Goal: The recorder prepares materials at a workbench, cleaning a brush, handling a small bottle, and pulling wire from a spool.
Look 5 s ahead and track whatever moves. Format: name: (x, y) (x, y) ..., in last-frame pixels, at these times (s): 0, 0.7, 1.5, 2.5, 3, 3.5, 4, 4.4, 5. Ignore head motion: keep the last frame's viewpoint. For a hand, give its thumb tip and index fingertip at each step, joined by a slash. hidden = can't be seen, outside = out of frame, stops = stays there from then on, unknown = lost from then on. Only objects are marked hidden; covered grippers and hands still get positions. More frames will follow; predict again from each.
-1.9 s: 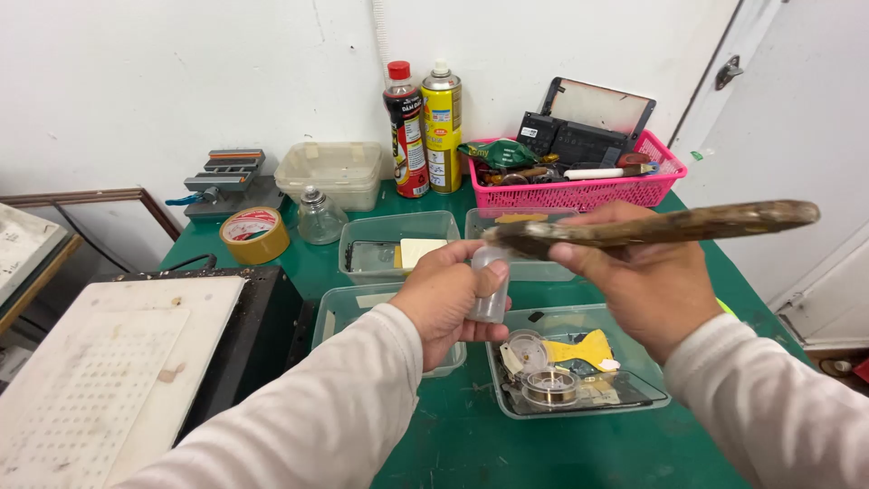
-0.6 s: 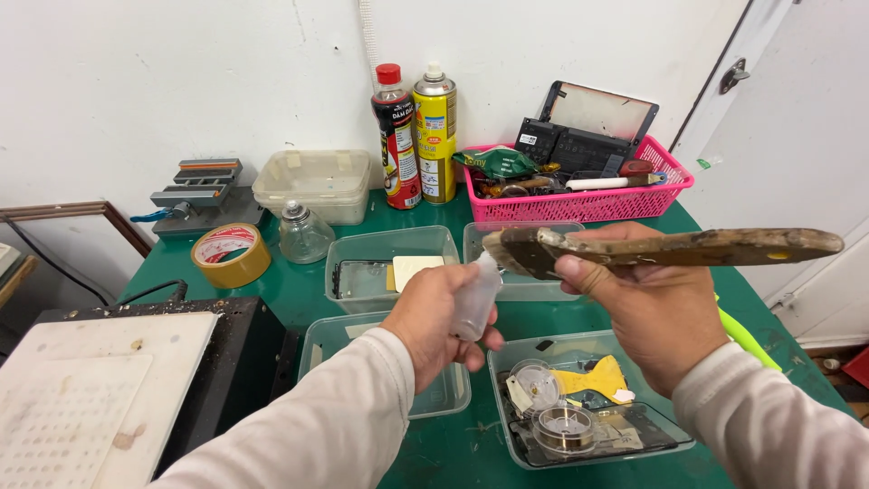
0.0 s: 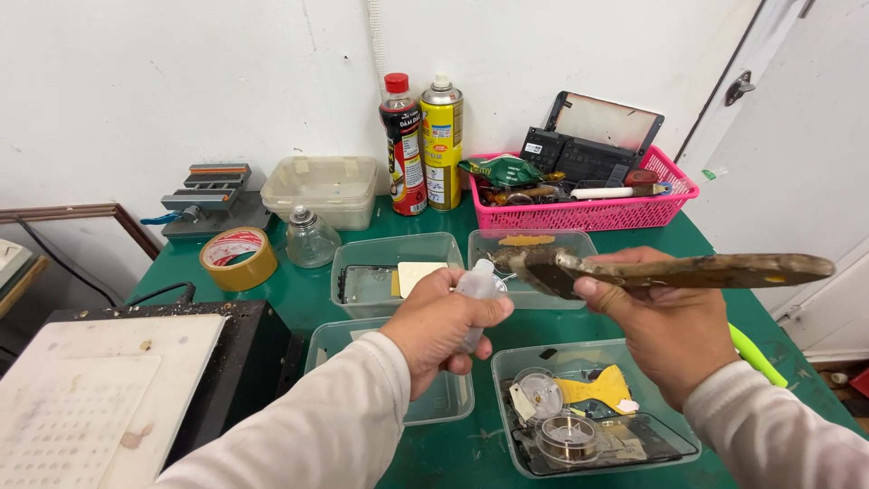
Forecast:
small translucent plastic bottle: (474, 300) (478, 310) (556, 393) (615, 376) (535, 320) (476, 309) (484, 305) (482, 305) (489, 305)
worn wooden-handled paintbrush: (649, 273) (629, 273) (602, 292) (747, 302) (692, 290) (640, 267) (647, 282) (671, 308) (650, 299)
left hand: (507, 303)/(487, 287) (501, 304)/(493, 300) (496, 320)/(494, 303) (613, 406)/(586, 382) (559, 323)/(551, 309) (518, 334)/(489, 313) (538, 339)/(506, 305) (536, 343)/(502, 302) (548, 335)/(508, 301)
right hand: (584, 286)/(586, 271) (570, 286)/(575, 273) (547, 308)/(555, 293) (677, 302)/(687, 290) (627, 300)/(628, 284) (580, 288)/(580, 269) (581, 294)/(583, 274) (612, 323)/(614, 304) (596, 315)/(599, 295)

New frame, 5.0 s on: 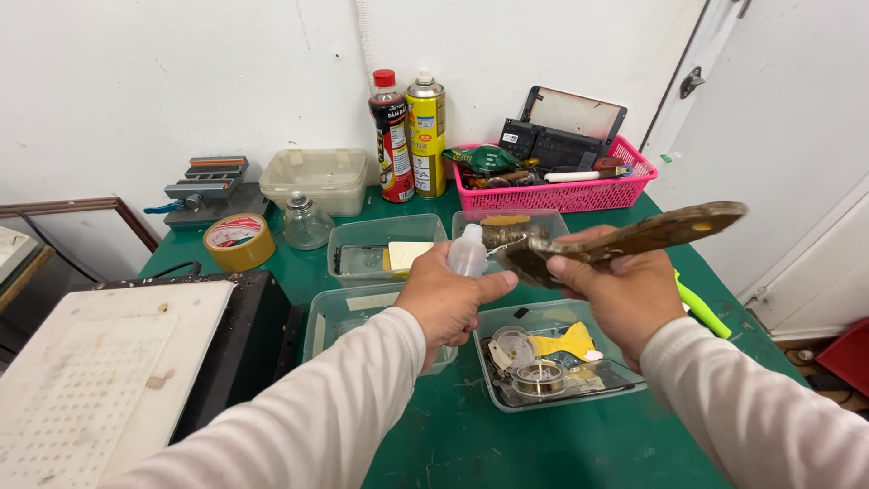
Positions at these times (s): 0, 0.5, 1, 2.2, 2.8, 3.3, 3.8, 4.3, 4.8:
small translucent plastic bottle: (466, 258) (467, 269) (464, 265) (453, 289) (465, 291) (464, 287) (465, 295) (461, 293) (454, 270)
worn wooden-handled paintbrush: (600, 247) (588, 229) (605, 256) (568, 254) (594, 235) (606, 261) (602, 250) (587, 239) (597, 270)
left hand: (514, 278)/(483, 257) (514, 293)/(487, 273) (507, 280)/(482, 270) (441, 265)/(471, 284) (452, 260)/(481, 290) (489, 267)/(472, 276) (482, 257)/(481, 292) (495, 283)/(469, 281) (492, 289)/(468, 273)
right hand: (556, 264)/(559, 248) (536, 247)/(542, 230) (561, 272)/(567, 258) (516, 281)/(517, 267) (545, 250)/(550, 241) (558, 277)/(563, 264) (552, 265)/(558, 254) (534, 255)/(537, 239) (548, 290)/(551, 277)

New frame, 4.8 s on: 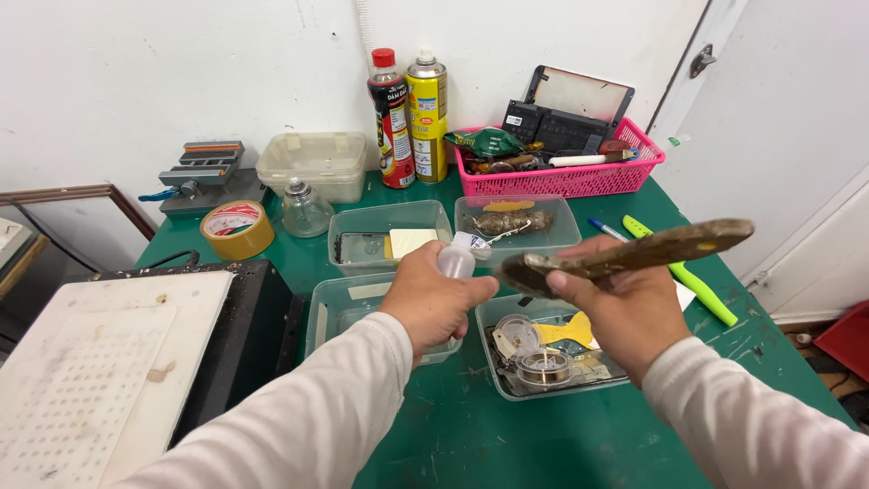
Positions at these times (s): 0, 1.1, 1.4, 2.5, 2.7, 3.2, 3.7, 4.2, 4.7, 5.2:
small translucent plastic bottle: (456, 262) (465, 275) (463, 277) (462, 276) (466, 291) (464, 308) (450, 308) (469, 319) (462, 313) (448, 313)
worn wooden-handled paintbrush: (604, 262) (594, 254) (624, 271) (623, 264) (590, 255) (608, 274) (623, 278) (607, 259) (595, 274) (565, 279)
left hand: (496, 282)/(471, 265) (500, 307)/(470, 290) (485, 296)/(468, 283) (485, 295)/(453, 260) (493, 289)/(478, 275) (490, 310)/(476, 300) (482, 302)/(473, 298) (482, 335)/(479, 295) (454, 264)/(493, 282) (437, 262)/(459, 272)
right hand: (554, 282)/(556, 268) (541, 271)/(546, 256) (566, 285)/(569, 275) (571, 278)/(575, 266) (529, 268)/(539, 251) (559, 287)/(566, 277) (575, 295)/(578, 281) (561, 270)/(558, 263) (553, 276)/(538, 276) (516, 296)/(511, 276)

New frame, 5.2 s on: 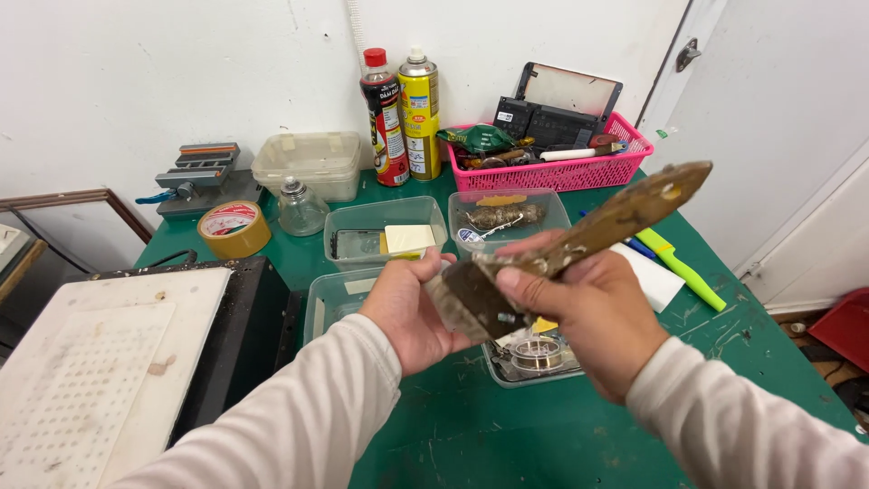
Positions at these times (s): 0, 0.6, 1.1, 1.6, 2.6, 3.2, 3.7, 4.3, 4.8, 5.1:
small translucent plastic bottle: (444, 300) (447, 305) (445, 302) (458, 306) (455, 300) (465, 287) (476, 274) (370, 268) (411, 257) (430, 265)
worn wooden-handled paintbrush: (554, 258) (547, 260) (563, 235) (607, 222) (603, 244) (677, 321) (680, 371) stops
left hand: (433, 250)/(455, 261) (435, 259)/(463, 276) (440, 255)/(471, 270) (476, 302)/(476, 296) (479, 295)/(473, 284) (481, 272)/(488, 277) (491, 261)/(490, 264) (374, 247)/(377, 251) (422, 241)/(416, 244) (442, 249)/(436, 251)
right hand: (508, 278)/(503, 260) (511, 299)/(498, 281) (520, 268)/(512, 247) (551, 244)/(548, 225) (563, 248)/(558, 235) (667, 309)/(672, 293) (650, 335)/(662, 339) (590, 240)/(579, 248) (614, 241)/(603, 243) (615, 264)/(602, 269)

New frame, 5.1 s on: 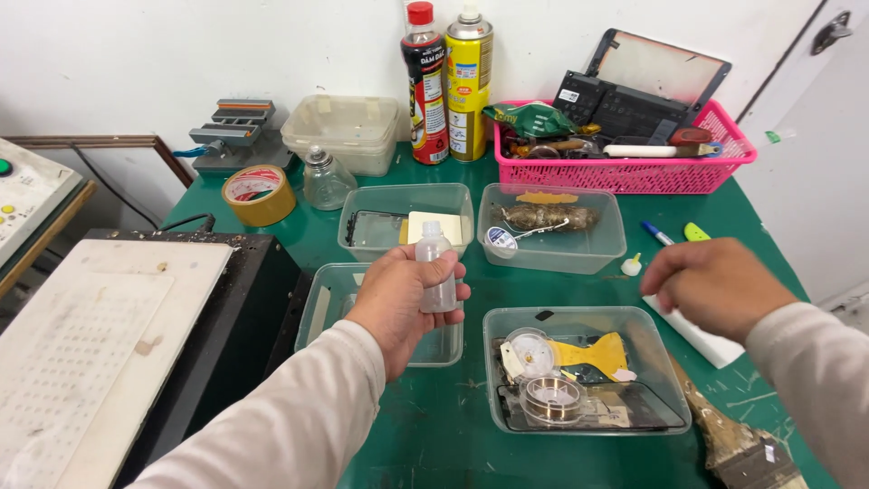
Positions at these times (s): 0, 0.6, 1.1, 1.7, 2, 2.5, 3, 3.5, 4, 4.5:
small translucent plastic bottle: (436, 269) (450, 297) (493, 319) (521, 306) (540, 300) (535, 285) (530, 294) (532, 290) (541, 279) (549, 292)
yellow plastic scraper: (585, 355) (582, 351) (602, 323) (558, 324) (577, 313) (574, 297) (560, 315) (706, 281) (613, 280) (607, 273)
left hand: (451, 254)/(447, 252) (467, 287)/(459, 278) (520, 328)/(524, 303) (548, 327)/(550, 305) (566, 336)/(574, 305) (559, 319)/(566, 286) (551, 328)/(556, 294) (568, 316)/(567, 277) (582, 307)/(572, 281) (585, 305)/(587, 305)
right hand: (668, 293)/(649, 295) (605, 360)/(599, 338) (610, 336)/(625, 332) (631, 359)/(677, 378) (581, 354)/(602, 335) (563, 339)/(589, 328) (634, 346)/(606, 320) (658, 274)/(641, 279) (603, 261)/(579, 269) (596, 260)/(563, 267)

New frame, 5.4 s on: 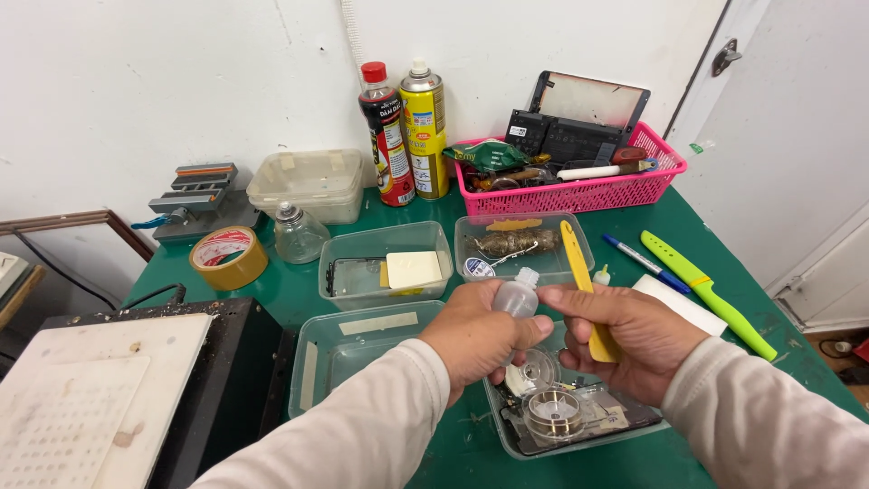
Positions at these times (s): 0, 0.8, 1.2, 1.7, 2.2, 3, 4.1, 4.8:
small translucent plastic bottle: (513, 303) (524, 307) (461, 295) (488, 308) (504, 338) (486, 328) (483, 336) (498, 307)
worn wooden-handled paintbrush: (725, 474) (725, 474) (725, 474) (725, 474) (725, 474) (725, 474) (743, 365) (680, 266)
yellow plastic scraper: (587, 291) (589, 269) (621, 274) (609, 326) (649, 296) (598, 316) (557, 389) (557, 389)
left hand: (551, 324)/(539, 310) (558, 303)/(556, 300) (484, 277)/(491, 272) (499, 288)/(517, 297) (518, 321)/(527, 325) (490, 305)/(502, 306) (467, 303)/(502, 319) (484, 281)/(500, 277)
right hand: (561, 291)/(558, 305) (562, 276)/(577, 291) (593, 273)/(631, 303) (567, 345)/(608, 369) (600, 284)/(591, 270) (594, 322)/(599, 296) (717, 352)/(716, 342) (660, 235)/(638, 245)

